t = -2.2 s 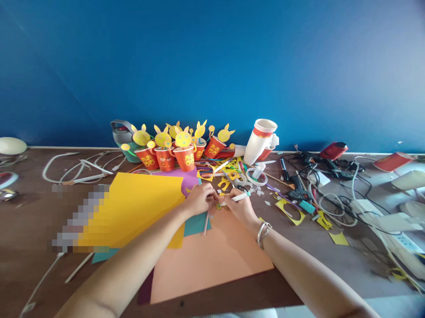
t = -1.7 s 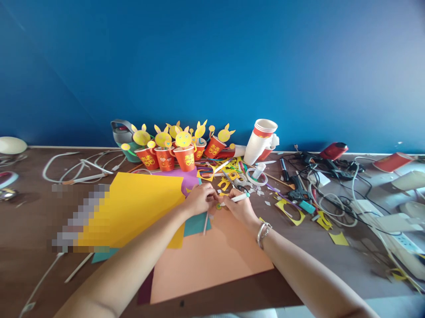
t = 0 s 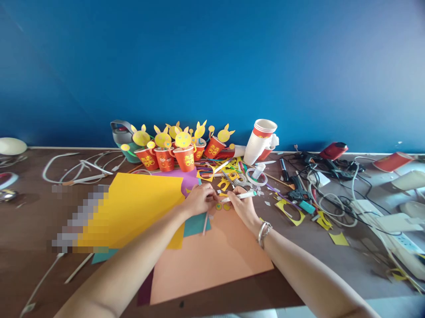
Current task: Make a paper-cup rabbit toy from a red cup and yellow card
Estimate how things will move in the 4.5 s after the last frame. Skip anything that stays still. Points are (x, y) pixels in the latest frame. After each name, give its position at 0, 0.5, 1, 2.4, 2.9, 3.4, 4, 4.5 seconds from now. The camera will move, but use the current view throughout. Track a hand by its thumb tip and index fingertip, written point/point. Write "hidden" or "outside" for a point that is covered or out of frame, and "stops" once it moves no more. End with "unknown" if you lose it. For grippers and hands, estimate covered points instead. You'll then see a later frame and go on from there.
white marker pen: (241, 196) (248, 197) (245, 197) (247, 201) stops
left hand: (215, 201)/(216, 201) (212, 204)/(225, 205) stops
right hand: (227, 192)/(233, 199) (237, 185)/(238, 192) (232, 194)/(240, 200) (231, 199)/(239, 204) stops

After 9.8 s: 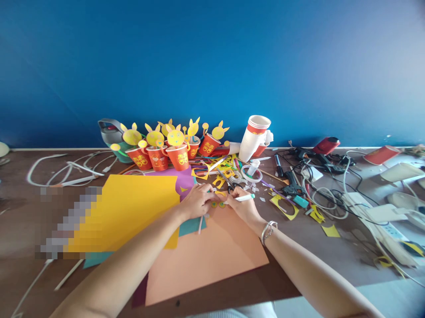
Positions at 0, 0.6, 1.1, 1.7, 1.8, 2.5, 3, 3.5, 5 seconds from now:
white marker pen: (242, 198) (244, 198) (242, 199) (243, 198) (242, 199) (242, 199) (242, 198) (244, 197) (234, 202)
right hand: (228, 196)/(235, 201) (228, 196)/(235, 202) (226, 197)/(235, 202) (227, 195)/(235, 201) (227, 196)/(235, 201) (225, 199)/(235, 202) (227, 198)/(236, 202) (231, 192)/(238, 199) (219, 200)/(227, 203)

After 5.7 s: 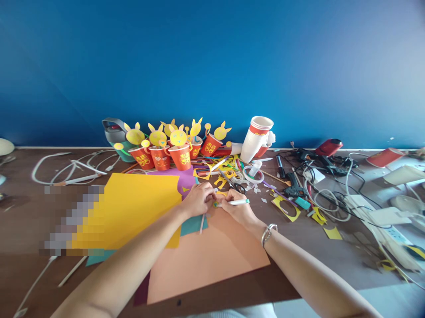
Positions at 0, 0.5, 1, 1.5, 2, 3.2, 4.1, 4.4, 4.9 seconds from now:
white marker pen: (237, 202) (237, 201) (249, 195) (230, 195) (233, 183) (217, 194) (207, 186) (202, 193) (201, 194)
small yellow card circle: (216, 205) (216, 205) (216, 205) (216, 205) (216, 205) (216, 205) (200, 181) (195, 174) (193, 181)
small yellow card circle: (223, 205) (223, 205) (223, 205) (223, 205) (223, 205) (221, 206) (202, 182) (197, 175) (195, 173)
left hand: (212, 199)/(216, 200) (212, 199)/(216, 200) (209, 186)/(218, 181) (207, 188)/(218, 176) (195, 175)/(199, 165) (213, 204)/(214, 201) (183, 200)/(188, 194) (168, 240)/(172, 211) (165, 240)/(170, 229)
right hand: (222, 201)/(231, 204) (223, 199)/(232, 204) (235, 187)/(240, 194) (213, 192)/(220, 196) (215, 181)/(218, 184) (226, 204)/(222, 204) (217, 185)/(214, 188) (200, 181)/(195, 181) (201, 179)/(196, 179)

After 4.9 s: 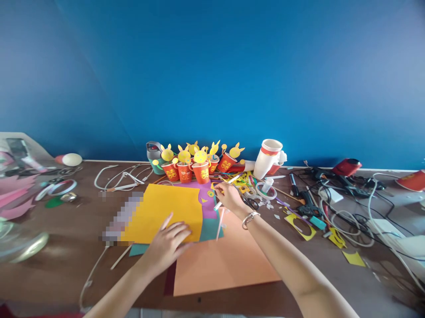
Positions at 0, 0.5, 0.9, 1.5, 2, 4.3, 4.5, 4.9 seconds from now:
white marker pen: (218, 205) (222, 200) (220, 202) (222, 193) stops
yellow card sheet: (165, 213) (170, 212) (179, 223) (188, 226) (201, 225) (204, 230) stops
left hand: (189, 241)/(193, 233) (194, 227)/(197, 228) (208, 239)/(210, 243) (229, 247)/(228, 249) (238, 252)/(239, 247) (233, 245)/(238, 247) (233, 244)/(239, 247) (229, 242)/(235, 246)
right hand: (219, 191)/(214, 191) (231, 206)/(228, 207) (225, 200)/(221, 198) (240, 187)/(237, 188) (288, 155)/(284, 155) unknown

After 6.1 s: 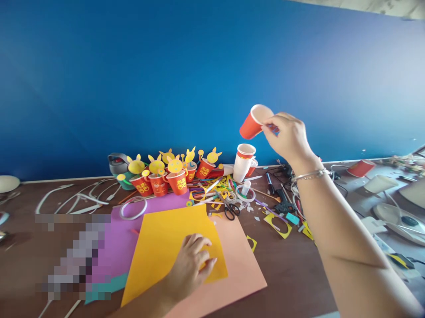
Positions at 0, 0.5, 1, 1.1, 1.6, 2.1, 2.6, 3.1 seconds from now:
red paper cup: (255, 123) (193, 217) (191, 222) (193, 224) (184, 221) (183, 218) (182, 218) (183, 221)
black-handled scissors: (228, 208) (228, 208) (228, 208) (228, 208) (228, 209) (228, 209) (224, 209) (219, 235)
left hand: (211, 255)/(211, 261) (204, 226)/(194, 206) (203, 227)/(192, 209) (204, 227)/(190, 208) (185, 218)/(187, 208) (183, 214)/(190, 209) (182, 213)/(187, 210) (186, 218)/(189, 210)
right hand: (261, 130)/(259, 132) (212, 214)/(204, 211) (204, 259)/(199, 254) (205, 253)/(200, 252) (228, 210)/(221, 207) (232, 212)/(224, 203) (222, 212)/(219, 202) (227, 238)/(214, 240)

